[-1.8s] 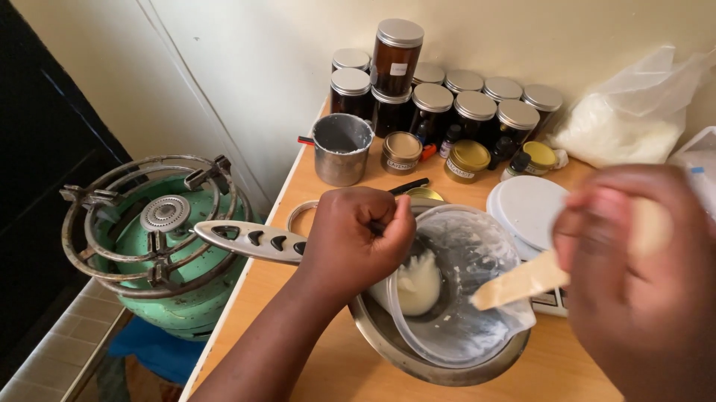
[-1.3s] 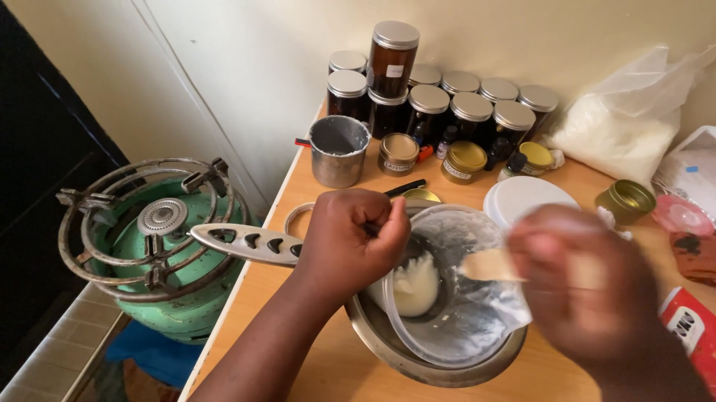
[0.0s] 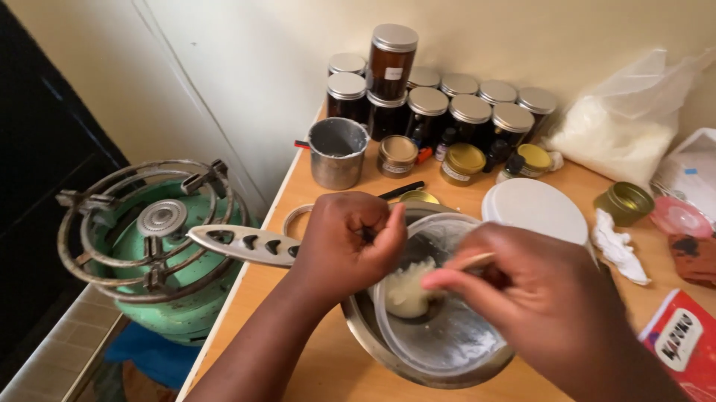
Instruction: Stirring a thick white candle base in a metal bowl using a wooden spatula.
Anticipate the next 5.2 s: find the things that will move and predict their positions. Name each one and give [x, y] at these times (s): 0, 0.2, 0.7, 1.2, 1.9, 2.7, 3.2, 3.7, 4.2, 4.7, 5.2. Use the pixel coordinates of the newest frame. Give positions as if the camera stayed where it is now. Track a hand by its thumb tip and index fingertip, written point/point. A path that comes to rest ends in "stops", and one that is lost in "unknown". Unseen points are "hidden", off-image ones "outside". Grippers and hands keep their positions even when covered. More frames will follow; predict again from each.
flat wooden spatula: [456, 271] [449, 272] [421, 270] [431, 258] [441, 265] [446, 265] [447, 263] [408, 265] [471, 235] [449, 249] [439, 237]
clear plastic jug: [445, 297] [445, 294] [443, 291] [444, 286] [443, 291] [443, 291] [443, 291] [443, 290] [433, 256] [428, 267] [430, 274]
left hand: [401, 209]/[358, 243] [401, 209]/[354, 240] [398, 203]/[353, 235] [392, 197]/[350, 228] [393, 200]/[351, 231] [393, 200]/[348, 232] [393, 201]/[348, 231] [391, 200]/[348, 232] [409, 209]/[393, 201] [395, 211]/[406, 197] [397, 215]/[410, 198]
right hand: [428, 285]/[450, 278] [455, 258]/[456, 251] [452, 299]/[423, 294] [446, 268]/[428, 254] [448, 246]/[440, 241] [460, 247]/[439, 250] [465, 244]/[443, 248] [454, 300]/[427, 287] [485, 217]/[470, 205] [469, 225]/[452, 222] [459, 229]/[439, 215]

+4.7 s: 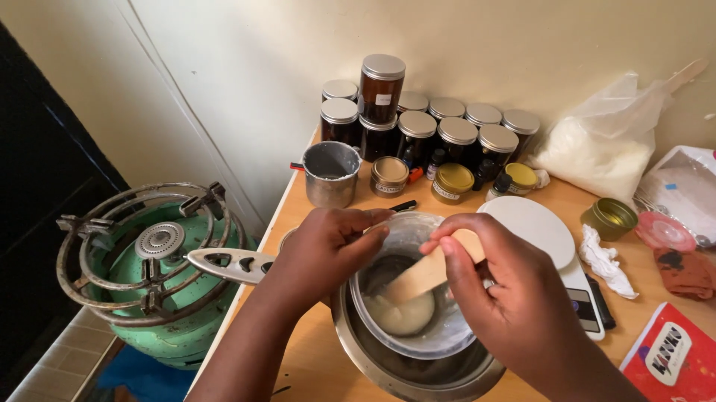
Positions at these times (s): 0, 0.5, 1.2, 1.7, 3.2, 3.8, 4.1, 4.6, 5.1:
flat wooden spatula: [432, 269] [423, 257] [429, 287] [420, 297] [435, 277] [426, 282] [418, 292] [423, 286] [411, 280]
clear plastic jug: [416, 286] [419, 292] [421, 302] [422, 303] [421, 306] [418, 305] [422, 306] [423, 297] [427, 292]
right hand: [449, 246]/[434, 243] [440, 250]/[422, 236] [436, 272]/[421, 261] [427, 290]/[412, 281] [445, 259]/[428, 257] [435, 259]/[422, 264] [415, 277]/[404, 282] [424, 266]/[408, 278] [419, 273]/[397, 269]

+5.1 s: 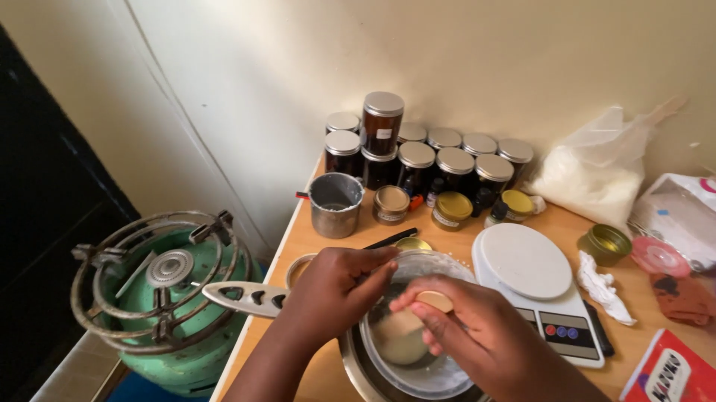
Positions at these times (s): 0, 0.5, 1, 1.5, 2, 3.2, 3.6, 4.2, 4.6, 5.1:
flat wooden spatula: [412, 316] [425, 300] [431, 287] [432, 295] [444, 299] [441, 316] [432, 296] [435, 287] [444, 307] [432, 301]
right hand: [419, 310]/[399, 305] [425, 309]/[405, 286] [430, 297]/[413, 277] [430, 298]/[420, 288] [450, 293]/[438, 286] [444, 312]/[428, 308] [451, 310]/[427, 300] [444, 283]/[425, 275] [449, 317]/[432, 302] [441, 293]/[423, 287]

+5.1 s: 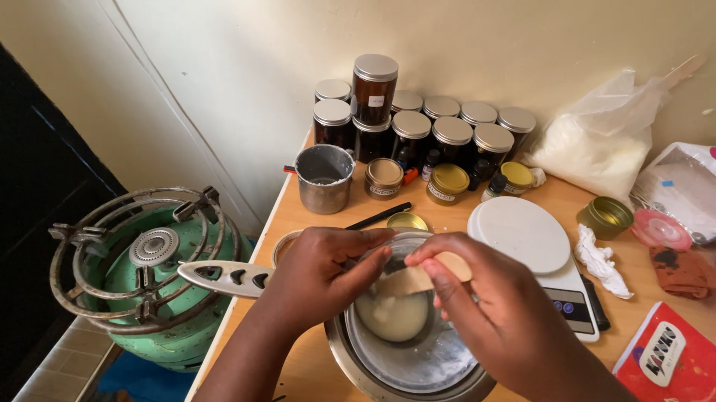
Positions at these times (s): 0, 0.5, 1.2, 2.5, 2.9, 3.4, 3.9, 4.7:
flat wooden spatula: [421, 278] [422, 296] [420, 294] [410, 321] [408, 287] [415, 274] [418, 294] [417, 297]
right hand: [430, 270]/[411, 264] [424, 275]/[417, 287] [431, 269]/[418, 282] [408, 324]/[399, 323] [442, 313]/[409, 319] [429, 267]/[409, 260] [431, 281]/[413, 275] [430, 289]/[412, 278]

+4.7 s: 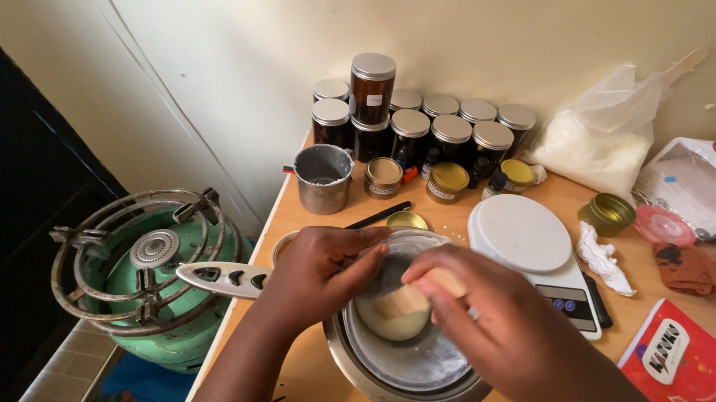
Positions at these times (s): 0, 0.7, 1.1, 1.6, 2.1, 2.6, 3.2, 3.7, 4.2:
flat wooden spatula: [414, 297] [441, 268] [440, 278] [447, 284] [429, 300] [437, 288] [442, 277] [440, 277] [435, 284]
right hand: [427, 289]/[409, 277] [450, 259]/[440, 256] [443, 266]/[433, 268] [459, 267]/[442, 271] [432, 283]/[424, 294] [443, 278]/[431, 281] [463, 253]/[445, 262] [449, 265]/[437, 260] [440, 283]/[422, 280]

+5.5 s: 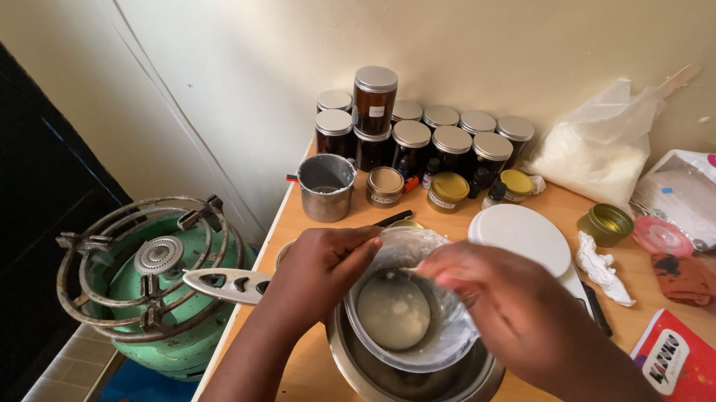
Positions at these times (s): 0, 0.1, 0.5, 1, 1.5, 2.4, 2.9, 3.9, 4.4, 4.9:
flat wooden spatula: [439, 275] [465, 269] [448, 251] [426, 274] [459, 257] [425, 297] [437, 286] [410, 307] [415, 305] [436, 304]
clear plastic jug: [413, 300] [414, 300] [419, 313] [421, 315] stops
left hand: [376, 243]/[384, 233] [375, 243]/[385, 235] [383, 249]/[391, 240] [386, 249]/[394, 242] [386, 251]/[395, 244] [386, 253]/[394, 245] [384, 253]/[395, 246] [387, 258]/[400, 246] [387, 258]/[394, 245] [387, 257]/[394, 245]
right hand: [459, 285]/[440, 281] [480, 258]/[458, 256] [467, 227]/[450, 234] [448, 274]/[427, 275] [482, 234]/[474, 223] [426, 315]/[420, 298] [453, 285]/[434, 268] [421, 298]/[397, 275] [431, 318]/[405, 309] [420, 306]/[428, 300]

